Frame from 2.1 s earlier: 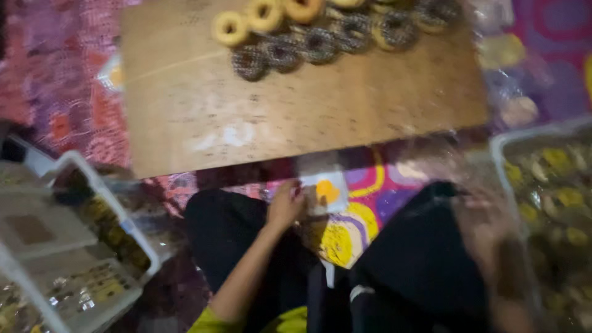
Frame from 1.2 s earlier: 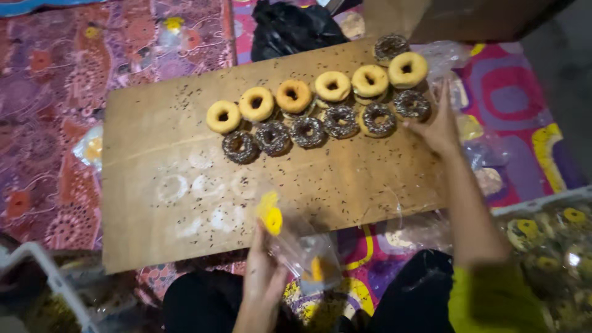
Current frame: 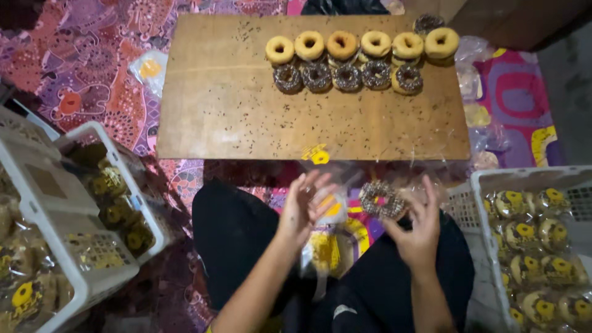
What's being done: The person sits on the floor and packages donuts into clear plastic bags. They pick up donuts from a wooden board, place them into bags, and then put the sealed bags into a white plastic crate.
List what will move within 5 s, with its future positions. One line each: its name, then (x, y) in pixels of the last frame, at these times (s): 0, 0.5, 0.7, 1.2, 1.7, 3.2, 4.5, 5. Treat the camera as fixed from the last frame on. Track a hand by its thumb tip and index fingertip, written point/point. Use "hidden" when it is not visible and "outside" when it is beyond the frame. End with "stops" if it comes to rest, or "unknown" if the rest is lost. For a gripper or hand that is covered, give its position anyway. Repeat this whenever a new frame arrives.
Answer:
chocolate sprinkle donut: (381, 200) (378, 125) (378, 125) (378, 125) (378, 125) (343, 186) (293, 259) (332, 212)
clear plastic bag with yellow logo: (322, 168) (333, 204) (327, 241) (355, 250) (363, 264) (337, 171) (292, 256) (332, 211)
left hand: (306, 184)/(316, 171) (335, 204)/(343, 191) (335, 228)/(339, 216) (363, 241)/(365, 239) (342, 228)/(356, 225) (339, 177)/(336, 171) (259, 248)/(267, 248) (292, 249)/(289, 238)
right hand: (384, 219)/(430, 181) (376, 161)/(402, 143) (375, 210)/(377, 200) (419, 252)/(432, 228) (398, 232)/(406, 223) (353, 202)/(404, 162) (302, 244)/(294, 244) (336, 216)/(341, 205)

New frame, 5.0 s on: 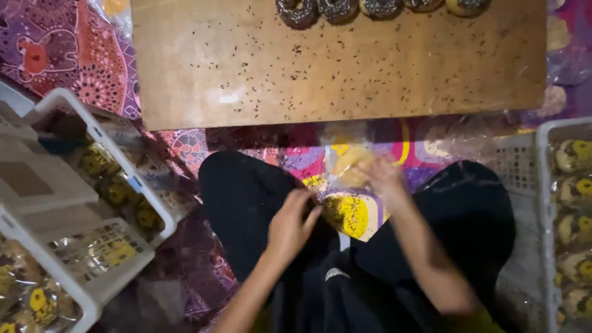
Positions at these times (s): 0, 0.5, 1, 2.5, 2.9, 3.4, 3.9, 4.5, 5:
chocolate sprinkle donut: (353, 166) (414, 139) (414, 139) (414, 139) (414, 139) (414, 139) (414, 139) hidden hidden
chocolate sprinkle donut: (467, 5) (467, 5) (467, 5) (396, 121) (401, 198) (320, 199) (255, 200) (412, 137) (422, 133)
clear plastic bag with yellow logo: (353, 166) (414, 139) (414, 139) (414, 139) (414, 139) (414, 139) (414, 139) hidden hidden
clear plastic bag with yellow logo: hidden (348, 191) (390, 189) (391, 113) (401, 195) (319, 199) (255, 202) (412, 137) (422, 133)
clear plastic bag with yellow logo: hidden hidden hidden hidden hidden hidden hidden (338, 153) (357, 197)
left hand: (310, 210)/(306, 198) (341, 170)/(345, 174) (359, 150)/(365, 156) (385, 109)/(369, 97) (376, 158)/(377, 149) (381, 268)/(395, 263) (246, 226)/(247, 223) (335, 159)/(335, 156) (355, 166)/(358, 166)
right hand: (357, 170)/(362, 156) (355, 180)/(356, 160) (398, 164)/(404, 156) (411, 152)/(470, 96) (413, 165)/(408, 150) (393, 245)/(383, 201) (291, 210)/(292, 205) (418, 135)/(427, 123) (367, 172)/(364, 164)

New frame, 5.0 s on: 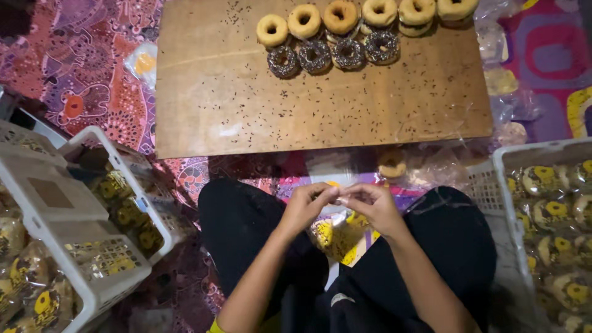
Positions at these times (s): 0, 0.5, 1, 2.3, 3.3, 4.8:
chocolate sprinkle donut: (382, 47) (382, 47) (382, 47) (371, 220) (272, 223) (510, 189)
clear plastic bag with yellow logo: (339, 225) (332, 242) (291, 165) (369, 209) (273, 222) (501, 192)
left hand: (335, 195)/(339, 197) (341, 198)/(337, 203) (277, 146)/(293, 140) (345, 186)/(355, 184) (247, 238)/(250, 236) (380, 186)/(359, 184)
right hand: (347, 202)/(345, 195) (340, 231)/(343, 217) (362, 128)/(378, 100) (381, 187)/(377, 176) (293, 229)/(291, 224) (494, 196)/(511, 184)

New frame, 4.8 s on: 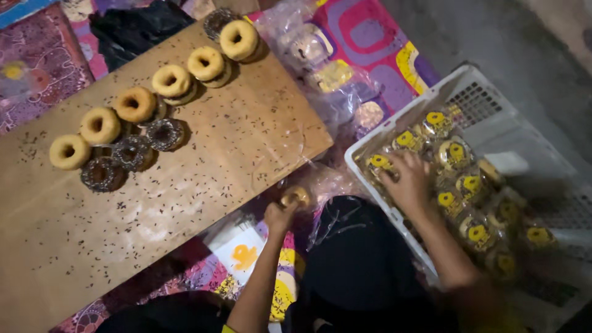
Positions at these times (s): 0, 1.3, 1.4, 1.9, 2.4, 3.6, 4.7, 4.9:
chocolate sprinkle donut: (166, 134) (166, 134) (166, 134) (166, 134) (166, 134) (262, 302) outside outside
clear plastic bag with yellow logo: hidden hidden hidden (241, 255) (144, 282) (239, 327) outside outside
left hand: (298, 203)/(281, 209) outside (173, 307)/(170, 299) (246, 254)/(226, 238) (134, 275)/(154, 253) (223, 290)/(235, 270) outside outside
right hand: (378, 173)/(385, 155) (417, 206)/(424, 187) (400, 199)/(405, 181) (227, 244)/(224, 230) (191, 154)/(192, 95) (253, 276)/(234, 267) outside outside

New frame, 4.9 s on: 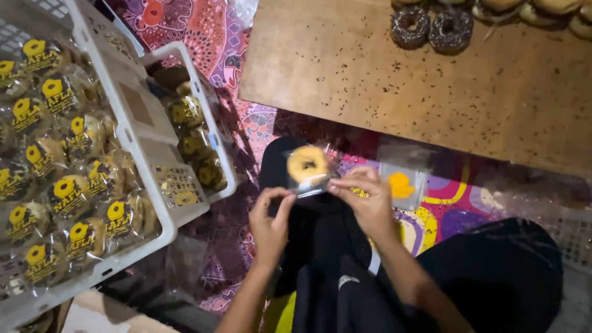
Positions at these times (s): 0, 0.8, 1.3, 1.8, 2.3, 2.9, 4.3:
chocolate sprinkle donut: (307, 166) (474, 182) (474, 182) (474, 182) (474, 182) (474, 182) hidden
chocolate sprinkle donut: (450, 31) (450, 31) (450, 31) (572, 113) (476, 200) (484, 296) (480, 183)
clear plastic bag with yellow logo: (308, 169) (474, 182) (474, 182) (474, 182) (474, 182) (474, 182) hidden
clear plastic bag with yellow logo: hidden (390, 187) (379, 165) (377, 130) (470, 178) (488, 292) (480, 183)
left hand: (291, 200)/(290, 198) (386, 199)/(384, 162) (345, 152)/(354, 151) (349, 121)/(381, 123) (459, 175)/(455, 158) (472, 251)/(482, 238) (400, 194)/(393, 160)
right hand: (334, 191)/(334, 186) (394, 175)/(394, 169) (414, 166)/(440, 128) (534, 137)/outside (489, 219)/outside (503, 265)/(509, 241) (464, 175)/(470, 177)

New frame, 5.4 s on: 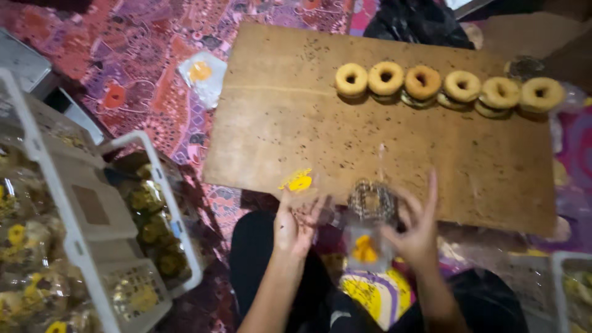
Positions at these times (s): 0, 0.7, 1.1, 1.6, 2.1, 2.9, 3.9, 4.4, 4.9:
chocolate sprinkle donut: (372, 203) (383, 244) (390, 296) outside outside (361, 261) outside outside hidden
clear plastic bag with yellow logo: (303, 191) (381, 239) (390, 293) outside outside (361, 261) outside outside hidden
left hand: (289, 191)/(308, 184) (382, 244)/(382, 237) (365, 266)/(360, 254) outside (381, 323)/(392, 301) (345, 271)/(348, 267) outside (361, 290)/(363, 295) (310, 239)/(307, 224)
right hand: (373, 218)/(429, 168) (410, 284)/(426, 254) (404, 282)/(396, 278) outside/(446, 328) outside/(377, 331) (401, 270)/(398, 257) outside outside outside

